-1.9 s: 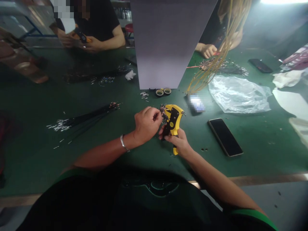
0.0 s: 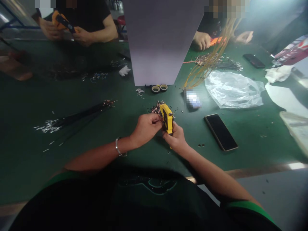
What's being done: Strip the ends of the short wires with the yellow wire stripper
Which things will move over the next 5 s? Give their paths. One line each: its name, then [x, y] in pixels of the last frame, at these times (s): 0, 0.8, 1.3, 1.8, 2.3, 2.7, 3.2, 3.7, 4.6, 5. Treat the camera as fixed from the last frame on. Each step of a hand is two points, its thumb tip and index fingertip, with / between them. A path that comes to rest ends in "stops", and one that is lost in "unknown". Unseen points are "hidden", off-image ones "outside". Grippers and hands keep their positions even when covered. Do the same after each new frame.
yellow and black wire stripper: [168, 121] [166, 116] [164, 115] [171, 116] [170, 120] [169, 121] [168, 123] [167, 124] [166, 122] [163, 120]
short black wire: [161, 121] [161, 117] [157, 114] [153, 108] [154, 110] [154, 111] [153, 113] [152, 113] [153, 110] [152, 109]
left hand: [159, 122]/[163, 126] [159, 118]/[161, 119] [155, 117]/[158, 116] [152, 110]/[152, 109] [151, 111]/[152, 109] [151, 112]/[152, 111] [150, 114]/[152, 112] [150, 115]/[152, 114] [152, 112]/[153, 111] [153, 110]/[152, 110]
right hand: [164, 133]/[165, 131] [163, 129]/[164, 128] [163, 128]/[163, 126] [165, 128]/[165, 125] [168, 138]/[163, 129] [167, 139]/[162, 130] [166, 140]/[162, 133] [164, 140]/[162, 135] [162, 138]/[162, 133] [161, 136]/[163, 131]

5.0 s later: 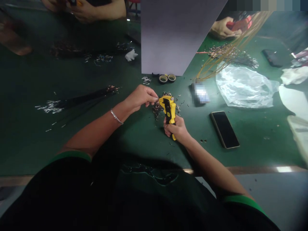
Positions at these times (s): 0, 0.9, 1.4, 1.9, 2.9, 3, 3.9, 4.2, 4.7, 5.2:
yellow and black wire stripper: [169, 112] [184, 109] [161, 120] [166, 122] [163, 121] [166, 119] [184, 112] [178, 111] [178, 105] [173, 107]
short black wire: [158, 99] [159, 94] [161, 95] [167, 110] [159, 92] [158, 90] [162, 98] [163, 98] [162, 102] [164, 107]
left hand: [159, 101]/[158, 101] [157, 96]/[160, 96] [159, 95]/[163, 98] [162, 105]/[166, 110] [157, 93]/[160, 94] [156, 92]/[159, 92] [160, 97]/[162, 98] [162, 98]/[164, 100] [160, 101]/[162, 104] [164, 106]/[164, 109]
right hand: [165, 127]/[167, 123] [176, 120]/[177, 114] [165, 125]/[166, 118] [174, 117]/[170, 120] [168, 128]/[169, 121] [171, 125]/[171, 120] [176, 127]/[174, 116] [172, 127]/[168, 115] [169, 121]/[167, 111] [166, 120]/[166, 116]

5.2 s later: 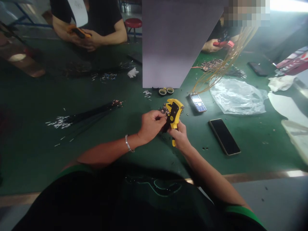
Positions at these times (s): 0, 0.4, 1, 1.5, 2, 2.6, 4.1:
yellow and black wire stripper: [174, 117] [174, 118] [174, 119] [173, 119] [170, 118] [169, 118] [181, 120]
short black wire: [166, 117] [166, 119] [167, 120] [167, 120] [164, 120] [164, 119] [158, 113]
left hand: [165, 117]/[166, 120] [165, 120]/[167, 121] [164, 121]/[168, 122] [165, 121]/[166, 124] [165, 121]/[167, 121] [167, 120]/[167, 119] [157, 114]/[156, 114]
right hand: [169, 130]/[168, 126] [169, 131]/[168, 127] [170, 131]/[169, 128] [169, 130]/[169, 127] [168, 130]/[169, 128] [168, 129]/[172, 130] [177, 133]/[173, 125]

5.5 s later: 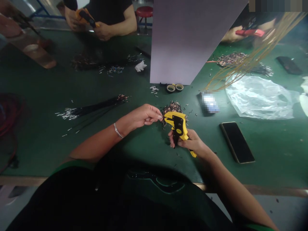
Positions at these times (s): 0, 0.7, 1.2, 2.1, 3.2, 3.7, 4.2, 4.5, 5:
short black wire: [163, 119] [160, 116] [160, 114] [158, 109] [164, 110] [163, 113] [162, 113] [162, 113] [155, 109]
left hand: [163, 120]/[161, 119] [160, 118]/[159, 118] [160, 115]/[158, 115] [158, 110]/[158, 110] [162, 112]/[162, 110] [162, 114]/[163, 112] [161, 115]/[161, 113] [160, 114]/[160, 112] [157, 110]/[157, 109]
right hand: [177, 145]/[170, 136] [173, 143]/[170, 136] [170, 141]/[169, 135] [172, 140]/[171, 134] [176, 142]/[171, 132] [174, 141]/[171, 133] [173, 140]/[172, 135] [171, 139]/[172, 134] [175, 139]/[174, 134]

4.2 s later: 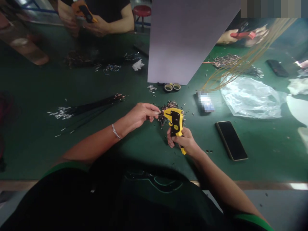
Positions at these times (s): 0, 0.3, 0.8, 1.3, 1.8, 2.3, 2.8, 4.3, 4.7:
yellow and black wire stripper: [176, 124] [174, 123] [178, 123] [182, 120] [177, 121] [175, 121] [178, 122] stops
short black wire: [161, 112] [160, 112] [154, 108] [158, 105] [164, 112] [163, 114] [164, 114] [169, 124] [168, 125]
left hand: [159, 114]/[160, 112] [158, 113]/[159, 111] [155, 110]/[156, 109] [157, 106]/[158, 105] [163, 112]/[163, 112] [165, 116]/[165, 116] [163, 114]/[163, 116] [170, 126]/[168, 129] [169, 126]/[168, 128]
right hand: [171, 139]/[170, 134] [169, 138]/[170, 133] [173, 138]/[173, 133] [175, 136]/[173, 127] [170, 137]/[168, 127] [169, 136]/[168, 127] [171, 138]/[167, 128] [171, 136]/[170, 134] [169, 136]/[170, 133]

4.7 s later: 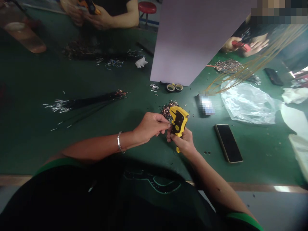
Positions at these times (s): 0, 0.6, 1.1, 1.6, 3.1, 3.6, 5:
yellow and black wire stripper: [179, 124] [173, 122] [170, 119] [170, 117] [178, 124] [177, 125] [171, 124]
short black wire: [170, 124] [168, 122] [167, 119] [165, 117] [163, 111] [163, 112] [160, 108]
left hand: [170, 126]/[169, 127] [168, 123]/[167, 124] [166, 121]/[166, 120] [164, 118]/[163, 118] [160, 111]/[162, 111] [161, 113]/[164, 113] [159, 109]/[162, 109]
right hand: [170, 135]/[171, 133] [168, 133]/[168, 131] [168, 132]/[169, 131] [168, 130]/[169, 130] [176, 141]/[170, 132] [176, 142]/[170, 133] [168, 138]/[166, 133]

